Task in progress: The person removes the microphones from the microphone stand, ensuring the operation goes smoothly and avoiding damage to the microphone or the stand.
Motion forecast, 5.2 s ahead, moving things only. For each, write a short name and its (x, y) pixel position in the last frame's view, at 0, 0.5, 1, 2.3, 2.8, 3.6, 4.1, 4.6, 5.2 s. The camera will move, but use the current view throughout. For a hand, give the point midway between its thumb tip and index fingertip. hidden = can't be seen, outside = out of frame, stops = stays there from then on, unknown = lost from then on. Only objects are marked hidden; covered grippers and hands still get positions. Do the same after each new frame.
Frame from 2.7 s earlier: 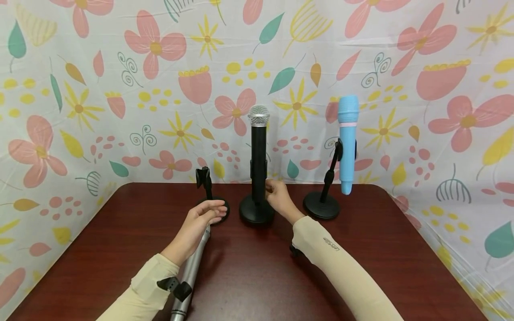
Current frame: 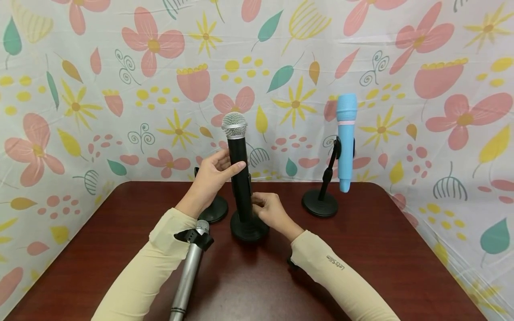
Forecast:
black microphone with silver mesh head: (239, 169) (237, 165) (236, 162) (232, 152) (225, 146) (220, 142) (220, 154) (230, 189) (230, 218)
short black microphone stand with U-shaped holder: (251, 218) (252, 215) (253, 213) (254, 207) (254, 204) (256, 200) (257, 196) stops
left hand: (251, 155) (247, 151) (245, 148) (241, 140) (234, 133) (228, 130) (229, 140) (244, 173) (243, 201)
right hand: (255, 202) (254, 197) (255, 195) (257, 191) (255, 188) (258, 186) (262, 186) stops

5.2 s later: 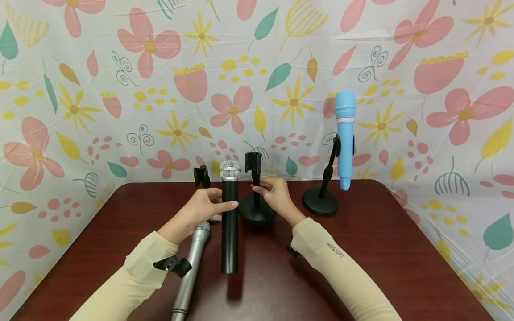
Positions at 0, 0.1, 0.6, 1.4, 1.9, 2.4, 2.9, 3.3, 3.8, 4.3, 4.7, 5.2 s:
black microphone with silver mesh head: (230, 218) (229, 222) (227, 244) (223, 268) (222, 271) (220, 272) (218, 273) (217, 272) (220, 271) (230, 271) stops
short black microphone stand with U-shaped holder: (256, 194) (256, 195) (253, 194) (251, 195) (250, 196) (249, 196) (249, 196) (247, 196) stops
left hand: (242, 201) (242, 204) (241, 225) (236, 252) (233, 256) (232, 255) (232, 255) (230, 255) (229, 254) (228, 252) (229, 245) (236, 215)
right hand: (261, 183) (260, 183) (257, 183) (255, 184) (254, 185) stops

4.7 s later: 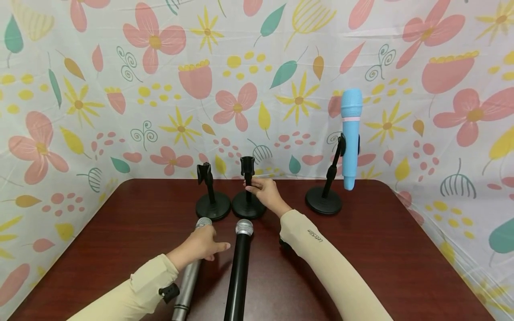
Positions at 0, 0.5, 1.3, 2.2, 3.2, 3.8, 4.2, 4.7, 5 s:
left hand: (231, 244) (239, 213) (252, 154) (257, 161) (253, 161) (248, 175) (253, 196) (255, 211) (255, 213)
right hand: (253, 184) (254, 184) (254, 184) (254, 185) (256, 185) (265, 189) (277, 190) (305, 193) (323, 189)

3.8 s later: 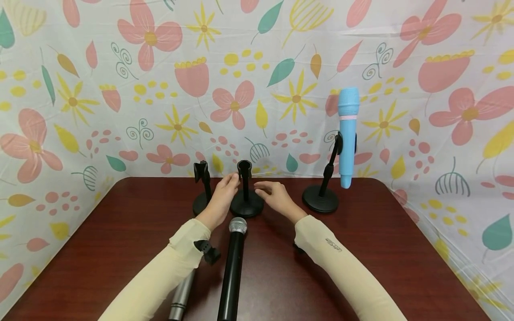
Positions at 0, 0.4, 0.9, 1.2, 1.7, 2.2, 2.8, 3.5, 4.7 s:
light blue microphone: (348, 137) (348, 137) (348, 137) (348, 137) (348, 137) (348, 137) (348, 138) (340, 138) (312, 135)
tall black microphone stand with clamp: (328, 173) (328, 173) (328, 173) (328, 173) (328, 173) (328, 173) (328, 173) (322, 174) (298, 179)
left hand: (246, 173) (250, 194) (252, 210) (252, 212) (254, 214) (253, 216) (253, 218) (252, 216) (263, 200)
right hand: (263, 187) (275, 189) (302, 191) (320, 188) (343, 183) (337, 179) (331, 179) (327, 185) (303, 184)

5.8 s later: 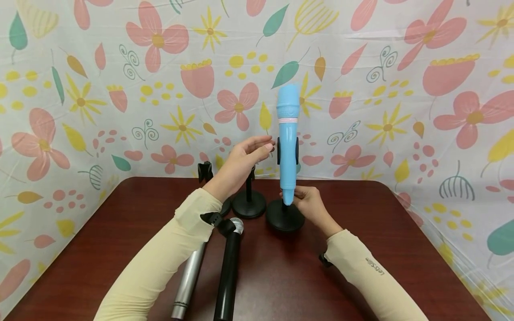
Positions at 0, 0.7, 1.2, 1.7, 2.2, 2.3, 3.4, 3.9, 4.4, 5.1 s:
light blue microphone: (288, 144) (276, 152) (274, 152) (270, 147) (267, 144) (266, 143) (237, 112) (249, 150) (261, 182) (269, 220)
tall black microphone stand with clamp: (286, 194) (283, 201) (283, 200) (284, 195) (283, 192) (284, 191) (296, 183) (298, 182) stops
left hand: (280, 141) (285, 134) (282, 134) (278, 129) (275, 126) (274, 125) (246, 103) (257, 135) (269, 164) (281, 199)
right hand: (292, 193) (288, 197) (287, 195) (288, 193) (288, 193) (288, 193) (299, 188) (304, 188) stops

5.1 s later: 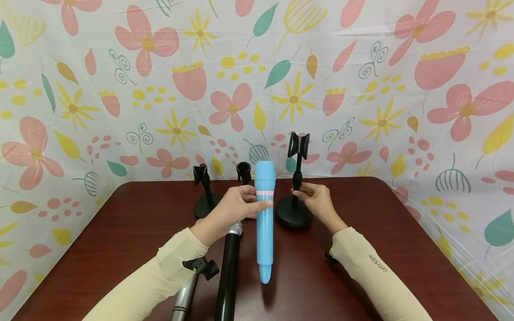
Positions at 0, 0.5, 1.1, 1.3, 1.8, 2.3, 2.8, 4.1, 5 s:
light blue microphone: (265, 220) (263, 241) (260, 258) (261, 262) (261, 267) (261, 269) (261, 271) (263, 272) (275, 272)
tall black microphone stand with clamp: (296, 183) (295, 183) (293, 183) (293, 184) (292, 184) (291, 182) (288, 179) stops
left hand: (276, 198) (273, 218) (272, 238) (274, 241) (273, 243) (271, 243) (272, 247) (270, 245) (280, 200)
right hand: (303, 188) (300, 187) (298, 189) (299, 190) (298, 190) (296, 188) (293, 184) stops

